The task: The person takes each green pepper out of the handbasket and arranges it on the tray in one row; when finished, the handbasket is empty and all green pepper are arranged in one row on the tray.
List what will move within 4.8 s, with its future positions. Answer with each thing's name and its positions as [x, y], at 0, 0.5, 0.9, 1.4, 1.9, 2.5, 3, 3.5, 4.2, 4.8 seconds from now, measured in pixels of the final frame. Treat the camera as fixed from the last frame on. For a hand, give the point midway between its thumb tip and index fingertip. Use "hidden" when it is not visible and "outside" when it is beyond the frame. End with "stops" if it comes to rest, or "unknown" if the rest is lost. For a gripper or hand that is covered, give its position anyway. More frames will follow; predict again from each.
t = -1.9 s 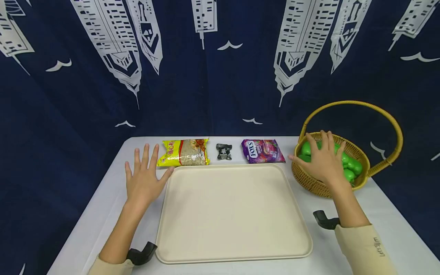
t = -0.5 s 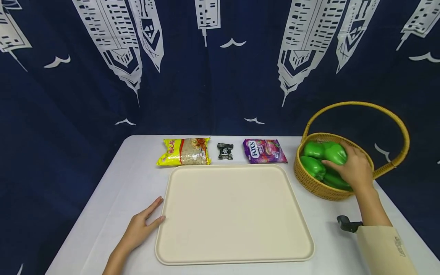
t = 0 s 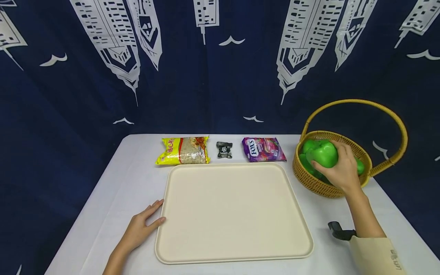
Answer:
green bell pepper: [323, 154] [290, 155] [262, 160] [216, 174] [183, 177] [172, 179] stops
right hand: [327, 152] [298, 154] [266, 161] [219, 174] [186, 177] [173, 177] [175, 176] [252, 151] [322, 160] [321, 163]

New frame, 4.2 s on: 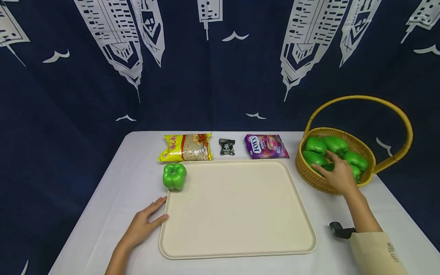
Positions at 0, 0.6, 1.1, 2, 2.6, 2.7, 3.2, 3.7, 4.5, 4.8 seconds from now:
green bell pepper: [314, 160] [315, 159] [321, 153] [289, 155] [231, 167] [225, 169] [219, 173] [201, 175] [197, 175] [197, 176]
right hand: [326, 157] [325, 160] [331, 154] [293, 153] [230, 166] [224, 168] [221, 172] [205, 174] [204, 172] [234, 163]

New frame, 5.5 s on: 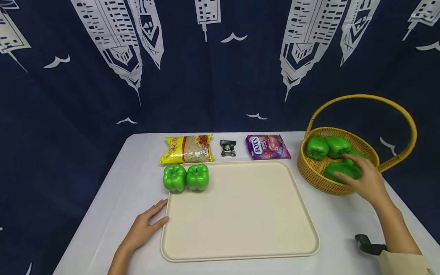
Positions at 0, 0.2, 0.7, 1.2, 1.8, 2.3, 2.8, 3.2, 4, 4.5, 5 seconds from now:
green bell pepper: [342, 172] [343, 172] [338, 170] [338, 169] [333, 157] [311, 158] [281, 160] [246, 168] [221, 176] stops
right hand: [345, 163] [353, 167] [349, 167] [348, 165] [343, 155] [316, 154] [283, 158] [247, 167] [221, 173] stops

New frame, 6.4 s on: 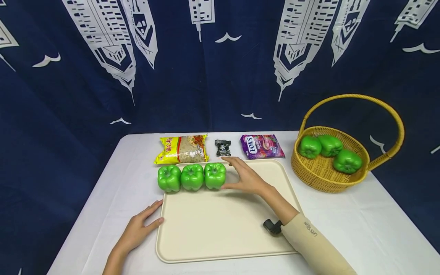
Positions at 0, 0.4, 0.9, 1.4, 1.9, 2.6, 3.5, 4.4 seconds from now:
green bell pepper: [347, 161] [347, 161] [343, 159] [343, 158] [342, 158] [337, 162] [334, 164] [326, 155]
right hand: [227, 172] [284, 160] [338, 155] [344, 156] [344, 156] [342, 161] [341, 161] [333, 156]

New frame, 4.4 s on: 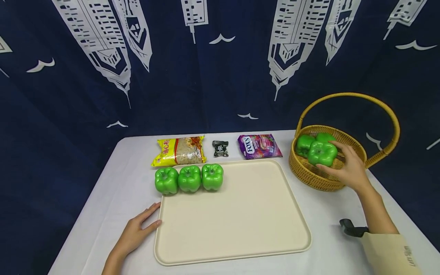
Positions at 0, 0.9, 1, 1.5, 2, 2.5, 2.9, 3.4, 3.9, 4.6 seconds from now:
green bell pepper: [322, 154] [254, 172] [249, 173] [235, 176] stops
right hand: [329, 154] [259, 171] [254, 173] [239, 174] [235, 172] [261, 157] [307, 144] [315, 146] [311, 149] [311, 151]

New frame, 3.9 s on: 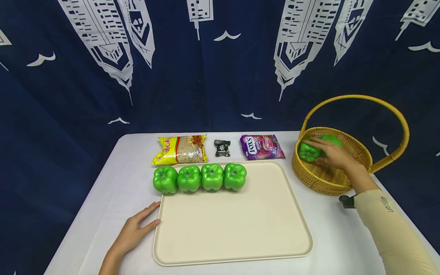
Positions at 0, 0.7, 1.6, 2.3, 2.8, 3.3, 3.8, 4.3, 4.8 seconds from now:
green bell pepper: [310, 151] [311, 152] [323, 152] [293, 163] [264, 179] [259, 178] stops
right hand: [315, 151] [315, 153] [329, 151] [300, 162] [269, 177] [263, 176] [261, 176] [266, 173] [312, 158]

